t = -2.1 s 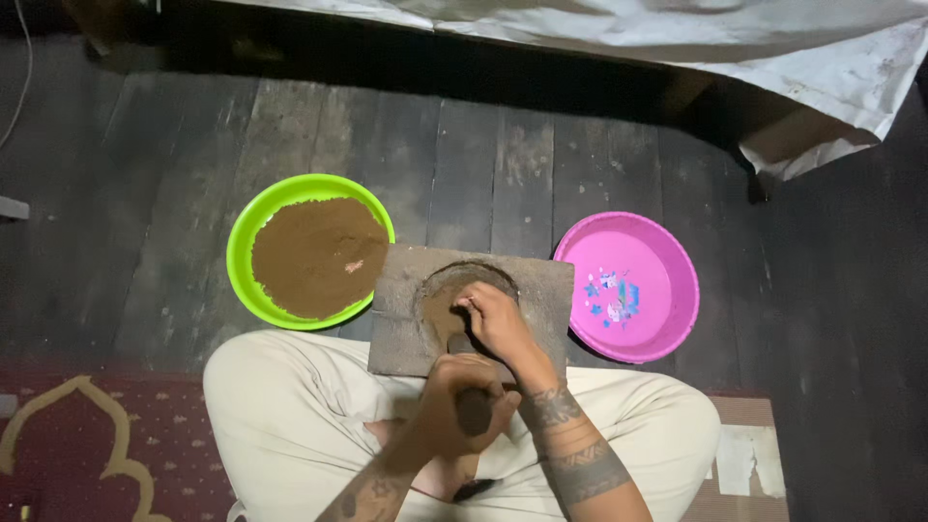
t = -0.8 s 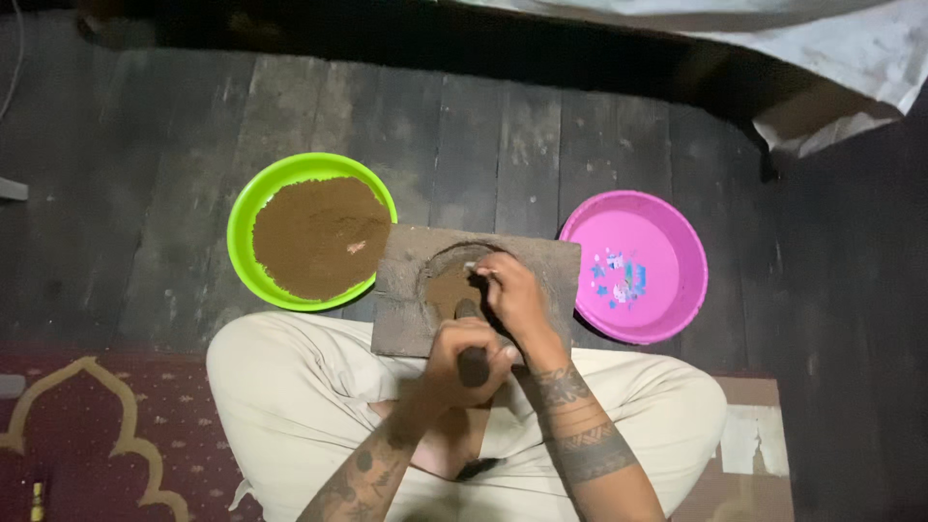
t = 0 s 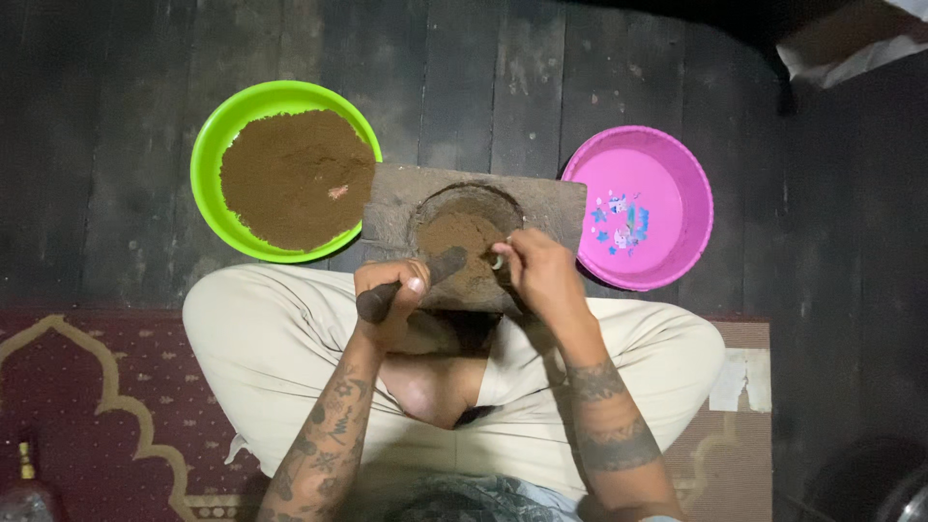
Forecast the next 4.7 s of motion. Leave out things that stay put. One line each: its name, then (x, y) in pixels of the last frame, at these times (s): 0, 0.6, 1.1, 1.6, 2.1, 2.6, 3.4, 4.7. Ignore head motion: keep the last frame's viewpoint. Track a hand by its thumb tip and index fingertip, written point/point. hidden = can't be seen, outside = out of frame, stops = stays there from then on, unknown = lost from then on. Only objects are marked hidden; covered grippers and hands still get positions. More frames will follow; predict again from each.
dark wooden pestle: (413, 281) (409, 286) (411, 284) (414, 286) (417, 288) (477, 321) (463, 298) (507, 285)
small metal spoon: (499, 260) (454, 232) (471, 228) (482, 227) (472, 226) (470, 229) (481, 215) hidden
left hand: (423, 276)/(410, 303) (425, 276)/(415, 310) (424, 277)/(412, 311) (426, 281)/(416, 311) (430, 278)/(417, 310) (533, 308)/(495, 337) (507, 290)/(475, 317) (540, 286)/(522, 298)
right hand: (501, 247)/(507, 255) (467, 233)/(455, 235) (485, 218)/(478, 224) (489, 229)/(479, 234) (472, 220)/(477, 225) (462, 232)/(474, 241) (490, 219)/(478, 225) (474, 223)/(476, 233)

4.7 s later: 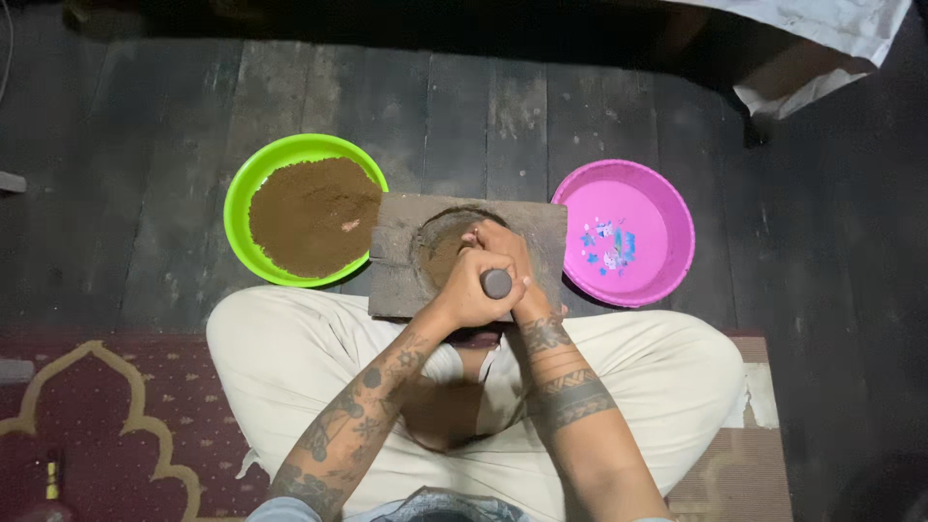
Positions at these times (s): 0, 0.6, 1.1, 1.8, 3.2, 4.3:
dark wooden pestle: (492, 280) (491, 277) (479, 295) (487, 284) (471, 294) (477, 284)
small metal spoon: hidden hidden (472, 228) hidden (470, 235) (466, 251)
left hand: (520, 279)/(505, 292) (518, 272)/(507, 281) (510, 291)/(495, 302) (524, 282)/(507, 294) (519, 304)/(490, 322) (516, 282)/(490, 298)
right hand: (465, 239)/(468, 248) (476, 230)/(472, 240) (469, 227)/(479, 240) (470, 249)/(471, 257) (488, 242)/(466, 234) (472, 250)/(466, 251)

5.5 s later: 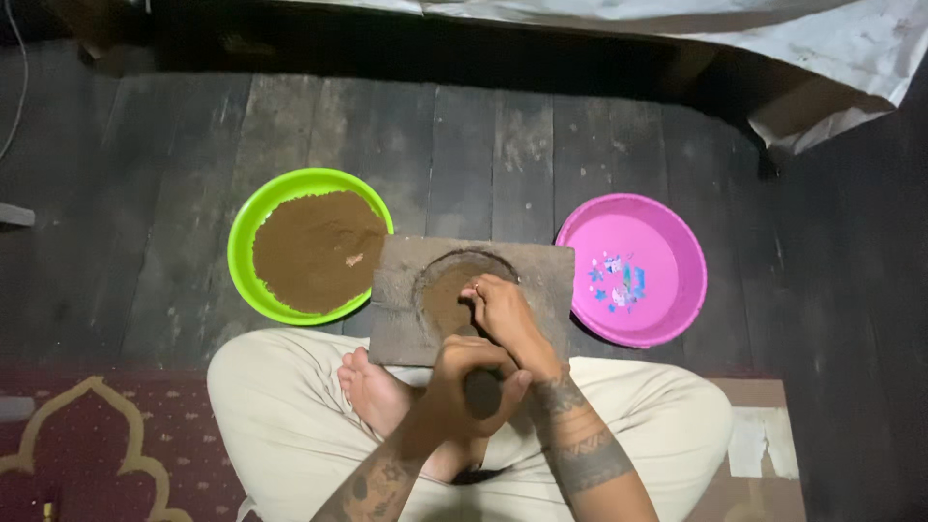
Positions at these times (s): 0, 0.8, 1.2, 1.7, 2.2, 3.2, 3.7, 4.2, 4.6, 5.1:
dark wooden pestle: (477, 377) (466, 349) (474, 356) (462, 357) (464, 353) (469, 354) (469, 371) (467, 360) stops
small metal spoon: (470, 291) (479, 270) (466, 285) (472, 278) (468, 284) (472, 283) (461, 301) (469, 294) (462, 297) (472, 287)
left hand: (530, 374)/(505, 397) (513, 359)/(479, 376) (525, 369)/(493, 386) (507, 356)/(475, 377) (511, 358)/(475, 379) (523, 363)/(486, 390) (520, 386)/(488, 407) (520, 377)/(483, 391) stops
right hand: (472, 291)/(468, 301) (489, 270)/(475, 274) (481, 283)/(467, 287) (485, 275)/(475, 281) (478, 279)/(467, 285) (467, 283)/(473, 295) (461, 298)/(454, 304) (474, 292)/(466, 294) (459, 298)/(458, 310) (467, 286)/(472, 300)

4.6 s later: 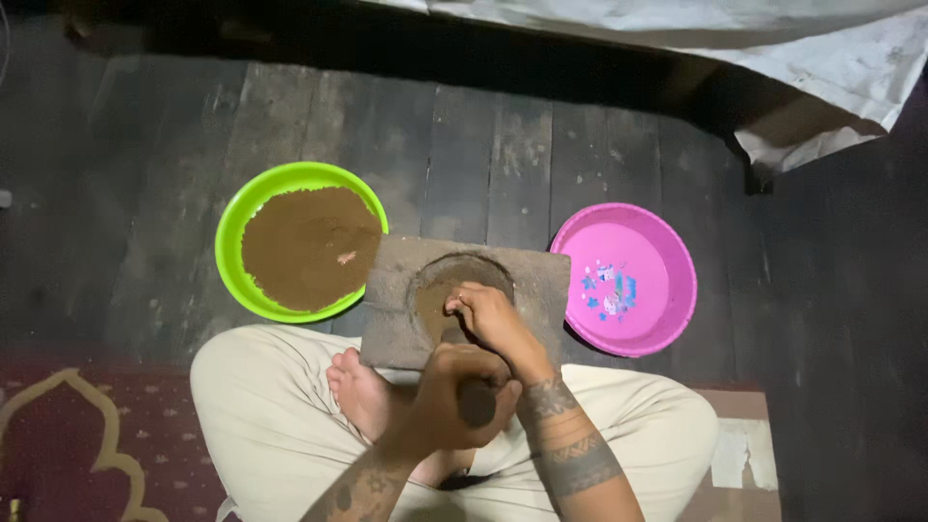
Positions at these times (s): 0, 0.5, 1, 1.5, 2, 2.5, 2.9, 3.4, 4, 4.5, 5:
small metal spoon: (457, 300) (467, 290) (457, 303) (466, 290) (457, 298) (464, 296) (459, 295) (474, 280) (452, 302) (465, 291) (458, 292)
left hand: (519, 387)/(482, 400) (519, 382)/(478, 394) (521, 397)/(479, 408) (522, 399)/(483, 409) (522, 397)/(483, 409) (526, 359)/(486, 379) (522, 377)/(495, 390) (519, 404)/(498, 395) (532, 399)/(486, 400) (530, 389)/(496, 396) (529, 375)/(500, 392)
right hand: (454, 301)/(452, 313) (462, 289)/(466, 303) (456, 297)/(454, 312) (467, 288)/(467, 299) (458, 295)/(452, 308) (466, 301)/(467, 308) (459, 290)/(454, 300) (486, 284)/(470, 285) (452, 299)/(450, 310) (465, 292)/(468, 296) (463, 290)/(456, 295)

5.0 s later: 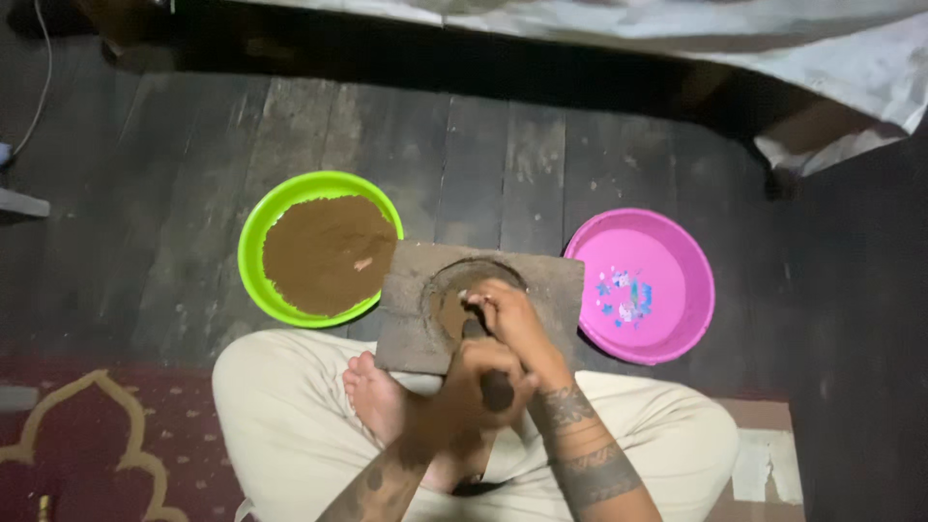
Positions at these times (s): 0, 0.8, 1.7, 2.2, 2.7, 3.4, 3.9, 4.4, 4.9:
left hand: (539, 379)/(511, 396) (523, 379)/(483, 399) (527, 351)/(491, 385) (532, 378)/(502, 408) (546, 395)/(504, 411) (524, 384)/(493, 394) (520, 384)/(494, 401) (522, 378)/(505, 411) (523, 375)/(487, 399)
right hand: (475, 295)/(469, 300) (482, 286)/(478, 293) (482, 293)/(484, 301) (471, 300)/(470, 307) (484, 296)/(484, 305) (487, 288)/(477, 293) (490, 292)/(477, 295) (498, 294)/(484, 297) (490, 289)/(484, 295)

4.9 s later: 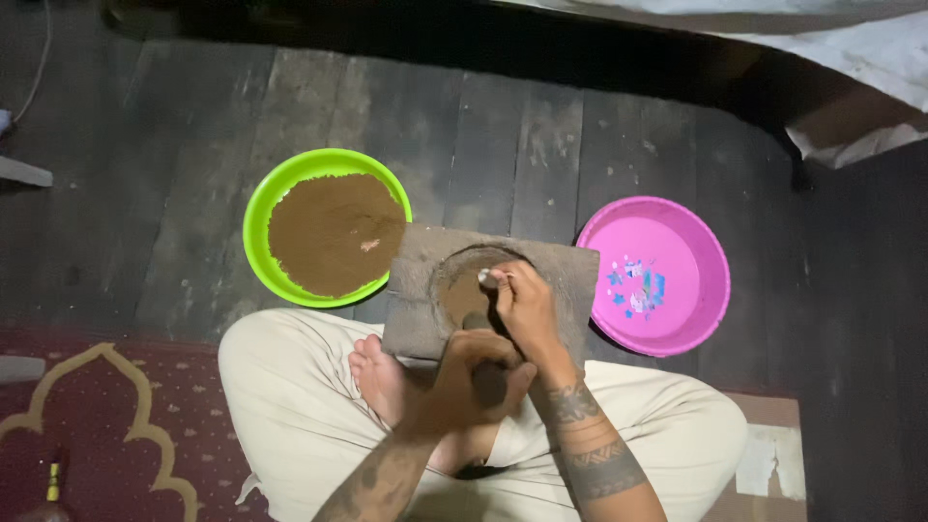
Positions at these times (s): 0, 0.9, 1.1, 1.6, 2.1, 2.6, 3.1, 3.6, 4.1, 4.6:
dark wooden pestle: (483, 357) (491, 360) (486, 354) (488, 356) (484, 352) (485, 356) (477, 351) (486, 366) (483, 365) (494, 372)
small metal spoon: (492, 276) (490, 277) (486, 266) (497, 272) (491, 272) (485, 276) (487, 278) (477, 290) stops
left hand: (536, 367)/(497, 390) (546, 371)/(501, 388) (534, 374)/(500, 385) (529, 383)/(502, 385) (531, 366)/(499, 386) (534, 378)/(494, 389) (523, 364)/(485, 385) (540, 383)/(509, 398) (537, 379)/(501, 394) (551, 402)/(523, 403)
right hand: (501, 274)/(494, 280) (496, 281)/(491, 290) (497, 270)/(487, 274) (506, 272)/(494, 275) (498, 271)/(491, 279) (495, 277)/(482, 280) (497, 274)/(489, 277) (478, 286)/(475, 293) (488, 278)/(494, 293) (483, 281)/(480, 287)

